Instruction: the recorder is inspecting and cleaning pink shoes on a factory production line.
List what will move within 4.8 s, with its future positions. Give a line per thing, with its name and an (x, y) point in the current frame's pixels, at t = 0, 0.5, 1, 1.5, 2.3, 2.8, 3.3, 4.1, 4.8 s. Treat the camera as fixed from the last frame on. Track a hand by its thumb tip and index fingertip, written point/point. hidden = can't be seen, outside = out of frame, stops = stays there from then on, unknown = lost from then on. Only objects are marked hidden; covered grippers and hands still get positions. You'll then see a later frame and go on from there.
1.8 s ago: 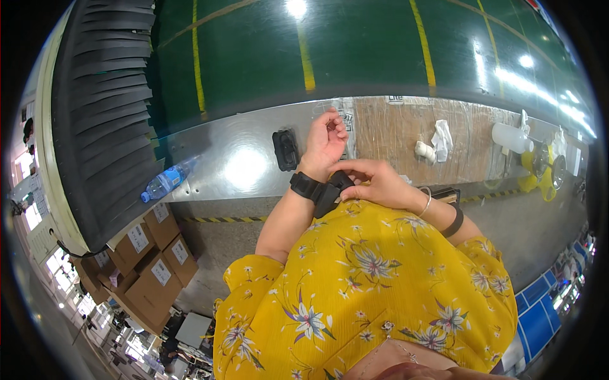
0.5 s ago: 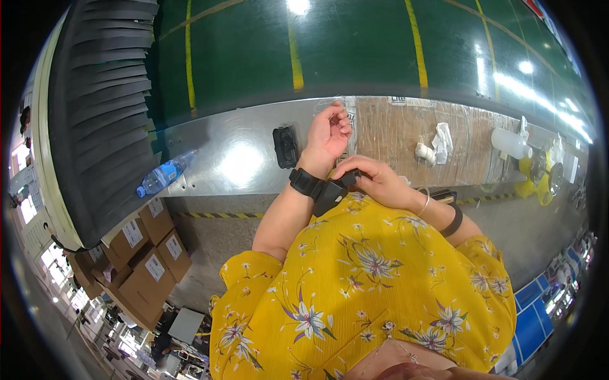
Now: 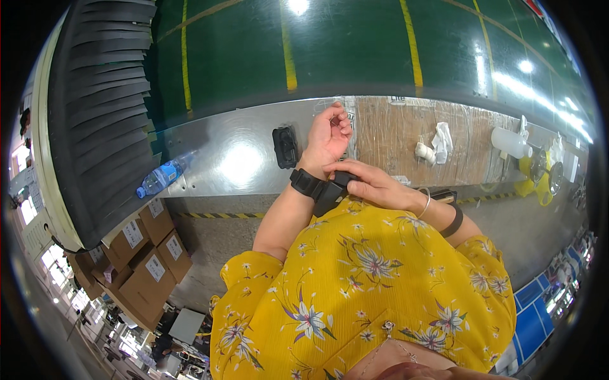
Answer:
small black lens cap: (344, 179) (346, 178) (344, 186) (343, 191) (342, 188) (343, 187) (344, 199) (344, 204) hidden
left hand: (340, 108)/(338, 105) (340, 107)/(339, 104) (339, 106)/(339, 102) (341, 106)/(340, 102) (340, 106)/(339, 103) (338, 107)/(336, 104) (325, 96)/(321, 91) (335, 93)/(332, 90) (306, 97)/(305, 93)
right hand: (346, 186)/(330, 174) (348, 192)/(333, 166) (352, 197)/(334, 180) (352, 201)/(332, 186) (348, 196)/(330, 181) (348, 197)/(331, 182) (355, 206)/(334, 187) (358, 211)/(337, 193) (341, 187)/(327, 163)

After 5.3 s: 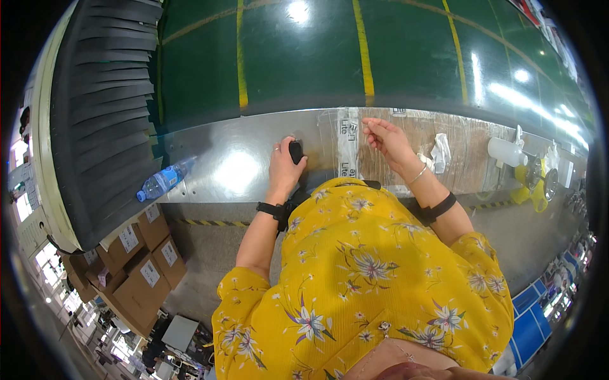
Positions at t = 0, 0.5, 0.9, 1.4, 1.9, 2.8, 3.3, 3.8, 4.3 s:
small black lens cap: hidden hidden hidden (321, 145) (397, 164) (380, 155) (394, 162) (401, 169) (407, 176)
left hand: (305, 158)/(291, 138) (291, 151)/(284, 134) (292, 157)/(291, 143) (327, 153)/(326, 134) (395, 172)/(400, 152) (396, 171)/(396, 153) (396, 149)/(411, 142) (405, 163)/(414, 163) (406, 177)/(415, 170)
right hand: (369, 125)/(361, 123) (361, 135)/(353, 134) (360, 135)/(353, 134) (392, 79)/(385, 74) (499, 60)/(509, 58) (525, 92)/(537, 99) (516, 89)/(527, 96) (510, 85)/(519, 92) (506, 84)/(515, 89)

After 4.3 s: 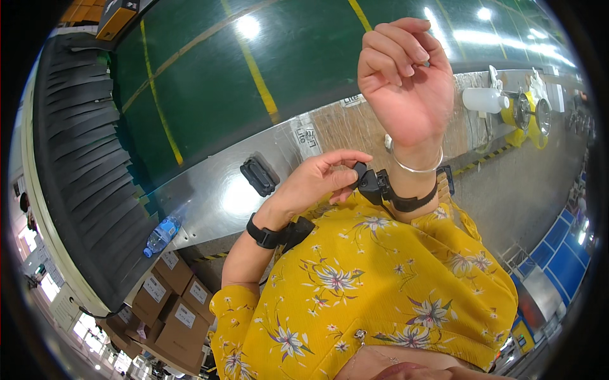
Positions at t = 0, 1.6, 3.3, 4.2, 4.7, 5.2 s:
small black lens cap: (359, 174) (358, 175) (359, 177) (338, 165) (350, 180) (350, 190)
left hand: (356, 175)/(368, 163) (363, 197)/(370, 163) (362, 197)/(369, 170) (337, 171)/(341, 156) (346, 182)/(353, 170) (348, 195)/(355, 182)
right hand: (423, 30)/(434, 31) (414, 26)/(420, 26) unknown

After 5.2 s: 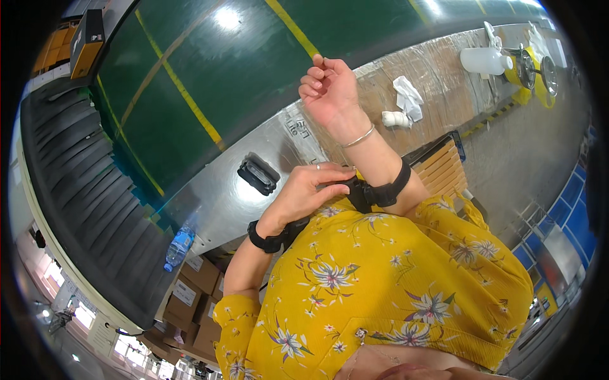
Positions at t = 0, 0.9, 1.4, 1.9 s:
black rectangular case: (258, 175) (258, 176) (271, 168) (289, 164)
left hand: (345, 190)/(351, 175) (266, 171)/(249, 157) (260, 161)/(253, 155) (192, 254)/(170, 236)
right hand: (324, 60)/(317, 58) (334, 61)/(323, 66) (296, 157)/(290, 143) (309, 134)/(297, 122)

